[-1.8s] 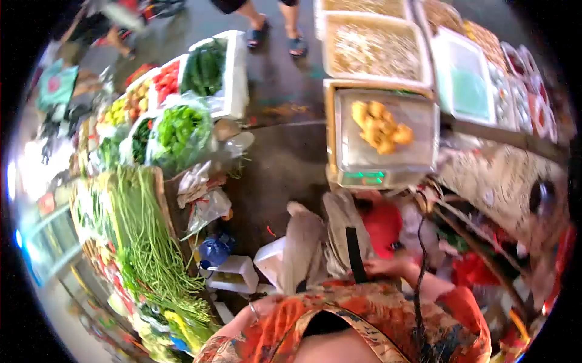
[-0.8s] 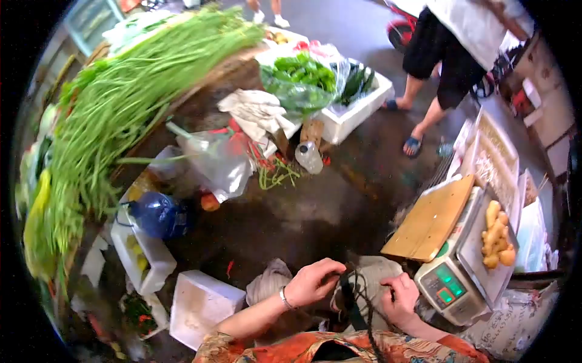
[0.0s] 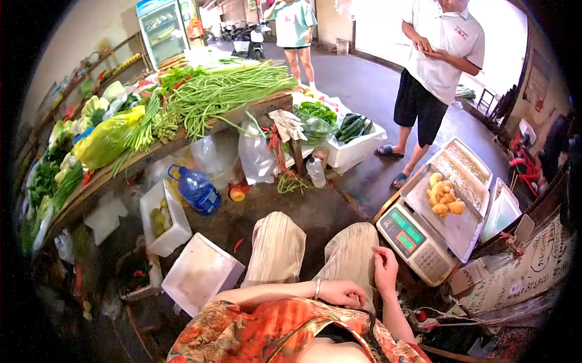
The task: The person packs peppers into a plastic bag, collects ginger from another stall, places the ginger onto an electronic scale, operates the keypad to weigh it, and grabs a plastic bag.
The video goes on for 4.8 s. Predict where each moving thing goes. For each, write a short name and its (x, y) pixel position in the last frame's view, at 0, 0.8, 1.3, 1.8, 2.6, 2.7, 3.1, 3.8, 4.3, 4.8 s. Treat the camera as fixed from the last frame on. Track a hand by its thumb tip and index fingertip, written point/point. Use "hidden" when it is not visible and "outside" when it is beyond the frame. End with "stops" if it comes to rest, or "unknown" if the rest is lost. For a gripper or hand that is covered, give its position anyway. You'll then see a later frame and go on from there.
empty white foam box: (202, 275) (202, 275) (202, 275) (202, 275) (202, 275) (202, 275) (202, 275) (202, 275) (216, 290) (195, 278)
left hand: (359, 306)/(361, 307) (327, 276)/(327, 276) (325, 275)/(326, 274) (325, 276)/(326, 274) (324, 275)/(325, 274) (323, 276)/(325, 274) (324, 276)/(326, 275) (229, 250)/(225, 240) (238, 305)/(234, 302) (210, 290)/(208, 286)
right hand: (379, 256)/(378, 251) (378, 270)/(376, 266) (413, 230)/(415, 216) (195, 215)/(198, 110) (441, 277)/(439, 258) (443, 287)/(440, 272) (448, 271)/(444, 260) (406, 210)/(403, 203) (363, 254)/(362, 252) (360, 253)/(358, 250)

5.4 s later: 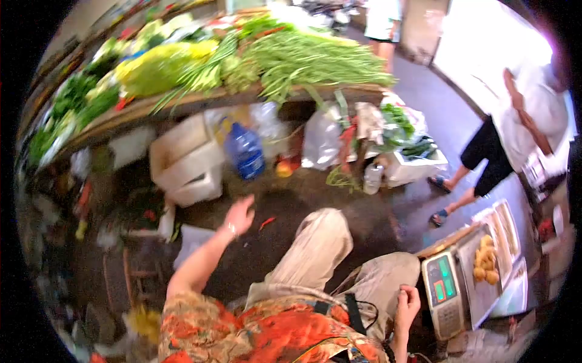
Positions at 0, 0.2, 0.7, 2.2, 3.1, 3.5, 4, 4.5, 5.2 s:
large knobbly ginger root: (486, 261) (486, 261) (486, 261) (486, 261) (486, 261) (486, 261) (485, 260) (481, 265) (411, 263)
left hand: (251, 211)/(251, 198) (292, 226)/(296, 217) (355, 219)/(360, 211) (355, 222)/(358, 214) (357, 222)/(359, 215) (354, 223)/(359, 215) (355, 223)/(360, 215) (354, 224)/(357, 216) (419, 275)/(428, 255)
right hand: (403, 293)/(403, 290) (405, 291)/(404, 289) (430, 308)/(440, 299) (432, 326)/(445, 318) (440, 317)/(445, 311) (492, 294)/(496, 294) (499, 275)/(491, 279) (496, 280)/(489, 283) (448, 289)/(442, 280)

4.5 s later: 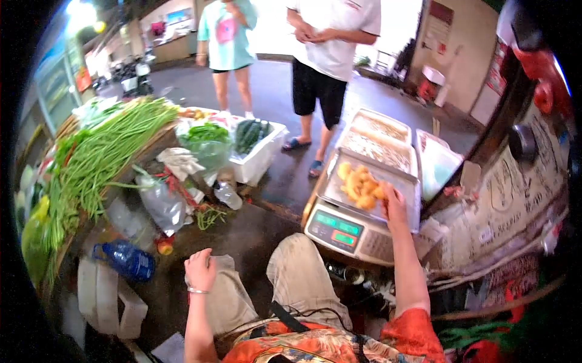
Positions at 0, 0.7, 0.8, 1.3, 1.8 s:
large knobbly ginger root: (361, 186) (263, 260) (255, 266) (248, 273) (252, 287)
left hand: (212, 260)/(209, 252) (248, 279)/(263, 245) (242, 278)/(256, 250) (231, 287)/(243, 260) (228, 304)/(247, 269)
right hand: (387, 185)/(383, 192) (305, 260)/(297, 253) (310, 262)/(304, 247) unknown

